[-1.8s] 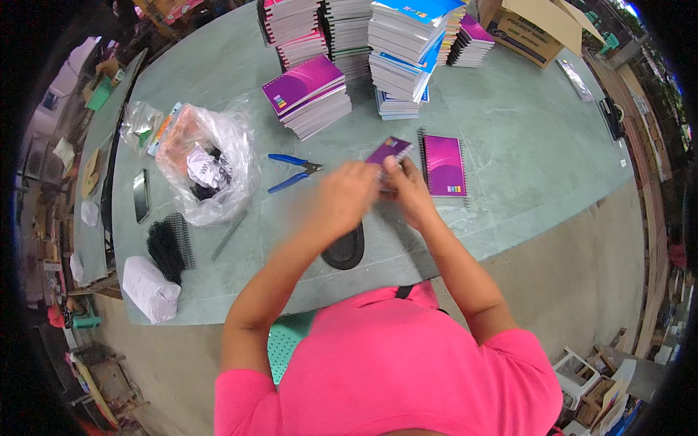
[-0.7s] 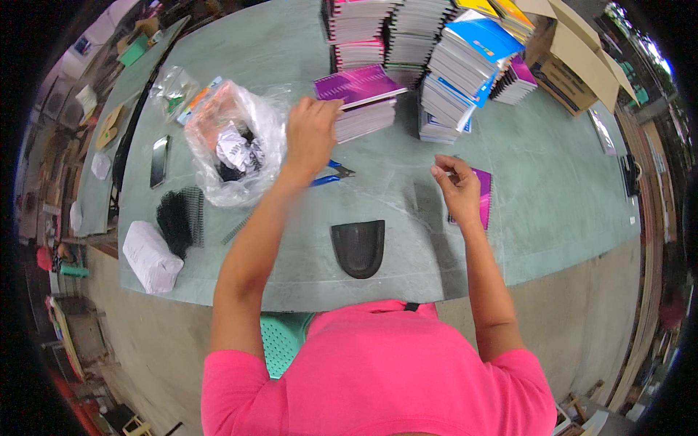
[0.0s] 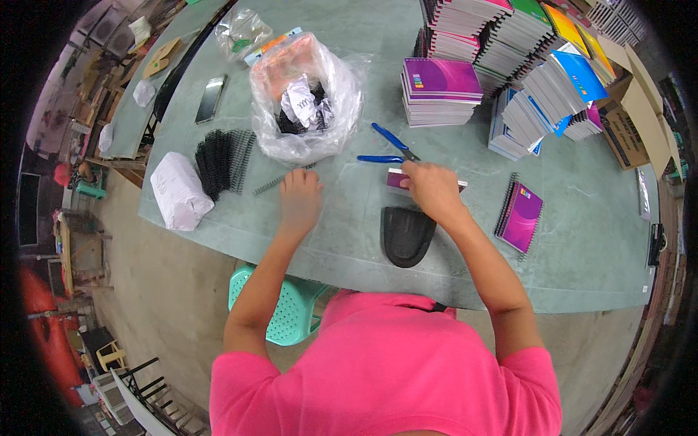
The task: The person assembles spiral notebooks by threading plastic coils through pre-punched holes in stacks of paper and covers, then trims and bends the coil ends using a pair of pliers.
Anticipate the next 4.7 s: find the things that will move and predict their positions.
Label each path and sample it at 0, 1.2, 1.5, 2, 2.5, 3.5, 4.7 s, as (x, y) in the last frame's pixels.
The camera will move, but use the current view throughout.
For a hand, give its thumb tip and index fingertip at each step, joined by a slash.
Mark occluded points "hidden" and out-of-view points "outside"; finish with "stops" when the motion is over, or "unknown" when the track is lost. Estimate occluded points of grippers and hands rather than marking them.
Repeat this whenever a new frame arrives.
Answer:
purple spiral notebook: (423, 181) (421, 185) (420, 188) (422, 187) (421, 188) (425, 186) (446, 195)
black rubber pad: (407, 235) (407, 235) (407, 235) (407, 235) (407, 235) (407, 235) (431, 187)
black plastic coil: (282, 180) (336, 201) (354, 209) (352, 215) (371, 175) (380, 174) hidden
left hand: (319, 187)/(311, 177) (383, 177)/(377, 187) (377, 168)/(377, 189) (383, 173)/(381, 196) (383, 177)/(377, 166) (381, 181)/(378, 170) (421, 190)/(436, 164)
right hand: (400, 182)/(412, 178) (401, 182)/(396, 172) (400, 186)/(394, 177) (403, 187)/(398, 180) (393, 183)/(392, 174) (405, 180)/(406, 171) (453, 199)/(453, 192)

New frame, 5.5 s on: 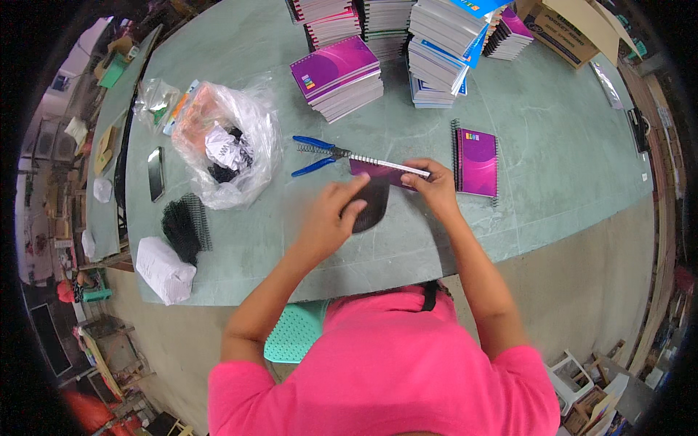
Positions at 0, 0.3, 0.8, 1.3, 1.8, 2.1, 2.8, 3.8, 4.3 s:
purple spiral notebook: (387, 173) (388, 181) (394, 170) (370, 180) (370, 176) (366, 176) (361, 174) (378, 175) (376, 166)
black rubber pad: (369, 204) (350, 179) (367, 202) (375, 225) (375, 225) (375, 225) (375, 225) (362, 203) (377, 235)
black plastic coil: (336, 154) (343, 158) (355, 165) (344, 175) (332, 180) (334, 175) (331, 173) (351, 168) (338, 156)
left hand: (361, 207)/(362, 180) (345, 182)/(339, 154) (360, 204)/(365, 177) (355, 180)/(354, 171) (355, 173)/(351, 167) (356, 176)/(351, 168) (355, 171)/(344, 152) (356, 209)/(366, 182) (378, 209)/(373, 192)
right hand: (406, 173)/(405, 164) (403, 176)/(402, 169) (405, 167)/(404, 159) (389, 171)/(386, 162) (386, 175)/(378, 166) (376, 176)/(371, 167) (368, 174)/(369, 162) (391, 173)/(391, 168) (394, 170)/(391, 160)

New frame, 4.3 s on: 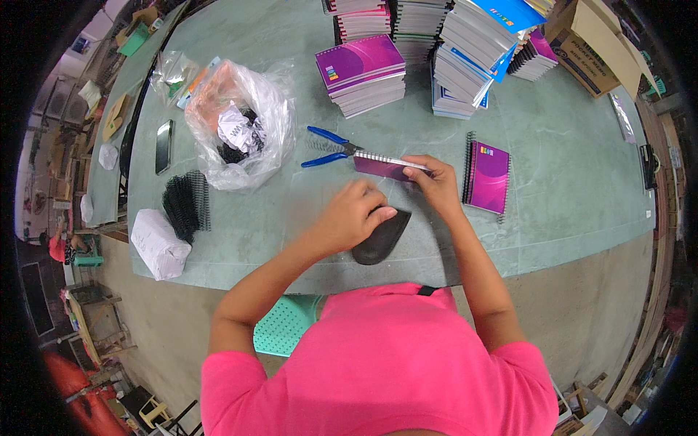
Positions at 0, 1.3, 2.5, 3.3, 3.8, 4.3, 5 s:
black rubber pad: (381, 235) (372, 219) stops
black plastic coil: (351, 152) (369, 168) (367, 168) (368, 175) (370, 168) (383, 163) (378, 158)
left hand: (385, 209)/(383, 191) (370, 177)/(368, 163) (388, 180)/(387, 167) (390, 176)/(391, 162) (382, 173)/(380, 158) (389, 174)/(388, 157) (385, 169)/(384, 157)

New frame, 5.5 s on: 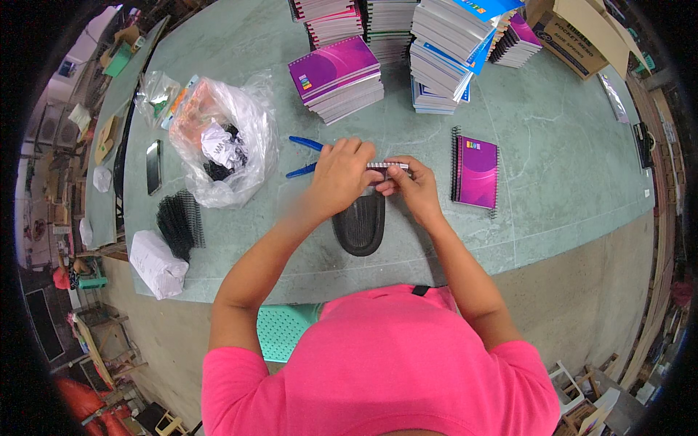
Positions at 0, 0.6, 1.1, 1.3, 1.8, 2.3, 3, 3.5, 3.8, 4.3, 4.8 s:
purple spiral notebook: (374, 171) (377, 172) (368, 178) (364, 177) (373, 171) (363, 170) (391, 181) (434, 188) (476, 170) stops
black plastic coil: (368, 166) (369, 165) (365, 162) (358, 162) (367, 160) (356, 162) (387, 175) (436, 186) (498, 174) stops
left hand: (373, 171)/(369, 156) (385, 169)/(382, 158) (385, 173)/(389, 162) (376, 176)/(381, 164) (384, 173)/(385, 162) (392, 177)/(393, 165) (434, 184)/(431, 176) (453, 198)/(453, 175) (419, 169)/(420, 140) (329, 96)/(321, 80) (312, 93)/(313, 83)
right hand: (390, 171)/(384, 161) (397, 173)/(392, 168) (399, 176)/(397, 164) (398, 174)/(397, 166) (404, 173)/(401, 168) (397, 179)/(395, 172) (423, 189)/(424, 183) (458, 196)/(458, 185) (471, 202)/(476, 192) outside (492, 432)/outside

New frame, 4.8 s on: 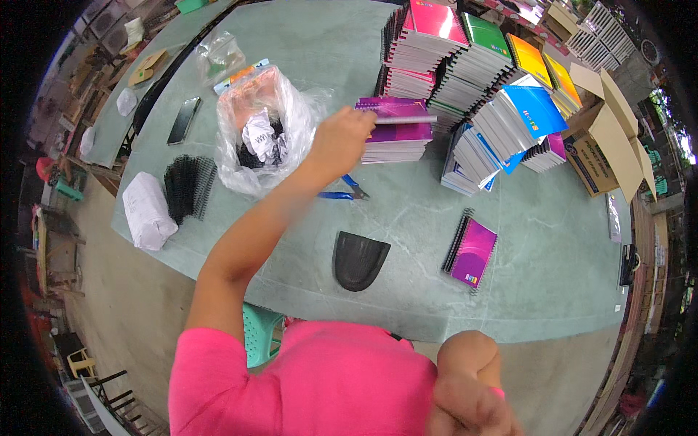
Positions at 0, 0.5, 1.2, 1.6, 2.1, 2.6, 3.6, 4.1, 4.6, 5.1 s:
purple spiral notebook: (395, 112) (414, 195) (376, 208) (384, 213) (390, 213) (392, 217) (392, 218) (390, 217) (396, 214) (402, 222)
black rubber pad: (359, 259) (359, 259) (359, 259) (359, 259) (359, 259) (359, 259) (359, 259) (359, 259) (361, 216) (373, 212)
black plastic coil: hidden hidden hidden hidden (348, 206) (352, 209) (351, 206) (329, 195) (351, 185) (361, 197)
left hand: (370, 132)/(374, 124) (287, 207)/(287, 205) (154, 171)/(157, 168) (346, 228)/(352, 192) (354, 212)/(349, 207) (358, 207)/(352, 209) (352, 211)/(346, 203) (356, 222)/(357, 205) (353, 215)/(357, 185) (359, 210)/(372, 189)
right hand: outside (428, 196)/(426, 191) (383, 206)/(384, 197) (375, 207)/(376, 202) (376, 212)/(371, 202) (379, 216)/(371, 206) (368, 216)/(370, 208) (381, 218)/(378, 207) (412, 222)/(413, 213) (411, 228)/(412, 219)

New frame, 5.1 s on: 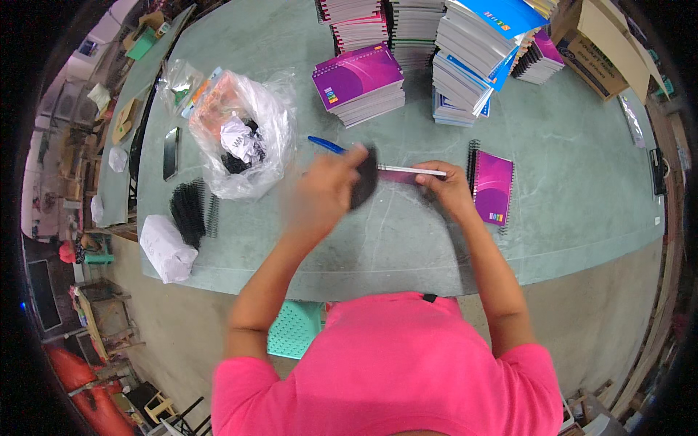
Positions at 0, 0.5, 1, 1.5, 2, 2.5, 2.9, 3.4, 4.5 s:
purple spiral notebook: (404, 175) (404, 179) (406, 181) (402, 184) (397, 185) (382, 188) (376, 181) (438, 154) (498, 186)
purple punched notebook: (357, 75) (357, 75) (357, 75) (357, 75) (357, 75) (357, 75) (357, 75) (357, 75) (398, 103)
black rubber pad: (362, 177) (377, 172) (388, 173) (378, 234) (378, 234) (378, 234) (378, 234) hidden hidden
black plastic coil: (351, 163) (365, 172) (375, 174) (385, 177) (379, 180) (374, 178) (372, 173) (453, 164) hidden
left hand: (349, 178)/(354, 152) (370, 184)/(380, 160) (373, 174)/(378, 151) (394, 196)/(396, 180) (412, 188)/(413, 172) (419, 190)/(420, 180) (412, 184)/(416, 175) (428, 198)/(432, 178) (360, 133)/(362, 117)
right hand: (415, 179)/(414, 169) (408, 184)/(406, 177) (404, 187)/(397, 178) (405, 180)/(398, 170) (410, 187)/(406, 182) (413, 188)/(409, 182) (409, 186)/(408, 181) (438, 167)/(435, 158) (449, 165)/(459, 141)

